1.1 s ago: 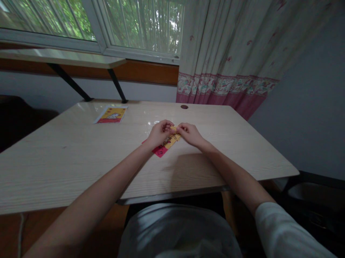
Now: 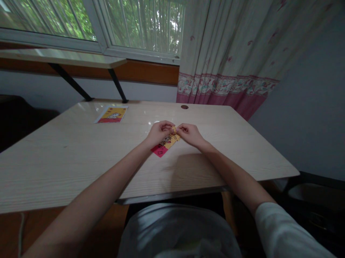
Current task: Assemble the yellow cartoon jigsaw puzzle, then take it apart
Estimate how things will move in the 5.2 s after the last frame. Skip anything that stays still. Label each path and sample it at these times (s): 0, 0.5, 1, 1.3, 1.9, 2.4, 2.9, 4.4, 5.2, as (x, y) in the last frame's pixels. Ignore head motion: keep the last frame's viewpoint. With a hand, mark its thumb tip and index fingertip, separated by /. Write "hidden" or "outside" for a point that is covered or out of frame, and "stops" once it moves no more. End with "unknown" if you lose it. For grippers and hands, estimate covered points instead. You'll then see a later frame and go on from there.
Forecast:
left hand: (174, 131)/(175, 127) (164, 128)/(166, 126) (163, 131)/(158, 129) (162, 132)/(161, 129) (160, 130)/(165, 128) (163, 125)/(167, 123) (163, 123)/(167, 123) (163, 134)/(163, 132) (163, 134)/(155, 131)
right hand: (177, 130)/(176, 132) (183, 127)/(184, 130) (186, 130)/(187, 132) (185, 129)/(185, 130) (178, 131)/(177, 133) (174, 136)/(174, 133) (173, 138)/(174, 136) (175, 135)/(172, 132) (178, 133)/(177, 131)

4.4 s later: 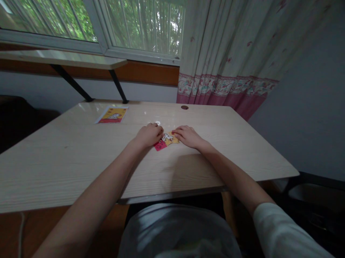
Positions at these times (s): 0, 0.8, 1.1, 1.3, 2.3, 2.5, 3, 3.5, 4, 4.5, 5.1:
yellow cartoon jigsaw puzzle: (166, 140) (166, 140) (166, 140) (165, 140) (166, 140) (165, 141) (166, 136) (167, 134) (168, 132) (172, 133) (171, 138)
left hand: (164, 134)/(163, 133) (163, 134)/(155, 131) (164, 136)/(155, 132) (164, 136)/(155, 133) (164, 137)/(157, 131) (164, 137)/(158, 130) (164, 129)/(162, 127) (167, 125)/(164, 123) (170, 124)/(166, 123) (172, 126)/(170, 126) (174, 131)/(173, 128)
right hand: (175, 135)/(172, 132) (179, 134)/(177, 132) (176, 134)/(176, 132) (176, 134)/(176, 132) (180, 130)/(179, 131) (181, 131)/(179, 132) (178, 134)/(177, 134) (175, 134)/(174, 133) (174, 133)/(174, 133) (177, 131)/(176, 130) (175, 132)/(175, 133)

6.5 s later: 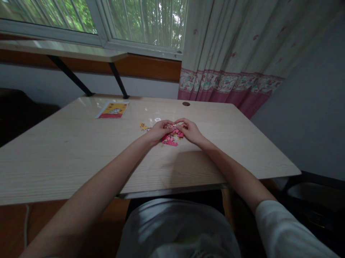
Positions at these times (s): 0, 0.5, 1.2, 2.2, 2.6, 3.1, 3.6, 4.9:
left hand: (177, 129)/(176, 126) (174, 130)/(175, 127) (173, 128)/(172, 127) (173, 127)/(170, 125) (172, 127)/(170, 124) (170, 126)/(170, 124) (170, 125)/(169, 125) (167, 123)/(168, 125)
right hand: (176, 126)/(175, 124) (176, 128)/(177, 126) (178, 127)/(176, 123) (179, 124)/(177, 123) (176, 130)/(175, 129) (170, 145)/(172, 140) (171, 142)/(173, 140) (168, 147)/(168, 142)

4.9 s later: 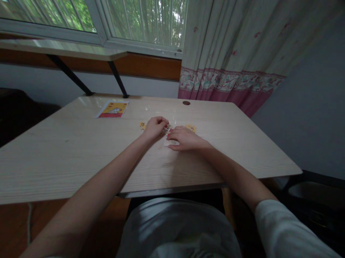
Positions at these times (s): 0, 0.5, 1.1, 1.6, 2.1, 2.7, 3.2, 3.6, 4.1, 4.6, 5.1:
left hand: (167, 122)/(168, 124) (170, 126)/(171, 128) (175, 127)/(174, 128) (174, 125)/(173, 124) (172, 128)/(173, 125) (174, 125)/(173, 125) (176, 125)/(175, 125) (174, 128)/(175, 125) (175, 125)/(175, 123) (174, 124)/(172, 123) (173, 124)/(171, 123)
right hand: (169, 146)/(168, 141) (173, 131)/(173, 132) (178, 124)/(176, 126) (175, 125)/(175, 123) (176, 128)/(175, 125) (176, 129)/(175, 126) (179, 128)/(176, 125) stops

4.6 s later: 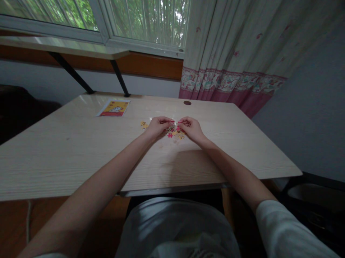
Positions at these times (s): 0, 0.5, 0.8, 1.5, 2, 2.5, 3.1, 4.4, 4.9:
left hand: (175, 124)/(173, 122) (175, 124)/(172, 122) (173, 127)/(172, 125) (178, 129)/(177, 127) (176, 127)/(176, 127) (178, 128)/(176, 129) (177, 127)/(177, 122) (147, 124)/(148, 123) (165, 126)/(169, 125)
right hand: (178, 124)/(179, 123) (178, 127)/(178, 124) (178, 127)/(178, 125) (177, 126)/(179, 124) (177, 125)/(178, 124) (177, 123)/(178, 124) (178, 122)/(179, 122) (189, 126)/(186, 125) (185, 127)/(181, 127)

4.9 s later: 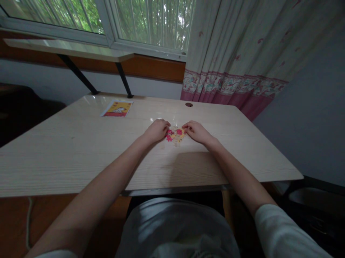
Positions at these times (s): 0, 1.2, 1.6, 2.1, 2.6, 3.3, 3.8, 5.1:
yellow cartoon jigsaw puzzle: (175, 135) (174, 135) (166, 136) (134, 134) (104, 135) stops
left hand: (167, 128)/(170, 127) (170, 143)/(166, 128) (163, 142)/(161, 128) (129, 138)/(130, 127) (99, 139)/(101, 127) (143, 131)/(145, 126) (176, 135)/(175, 125) (175, 137)/(174, 126)
right hand: (186, 129)/(182, 129) (176, 144)/(177, 124) (163, 146)/(163, 128) (129, 144)/(132, 126) (98, 143)/(104, 125) (167, 134)/(162, 124) (188, 139)/(187, 126) (188, 139)/(187, 126)

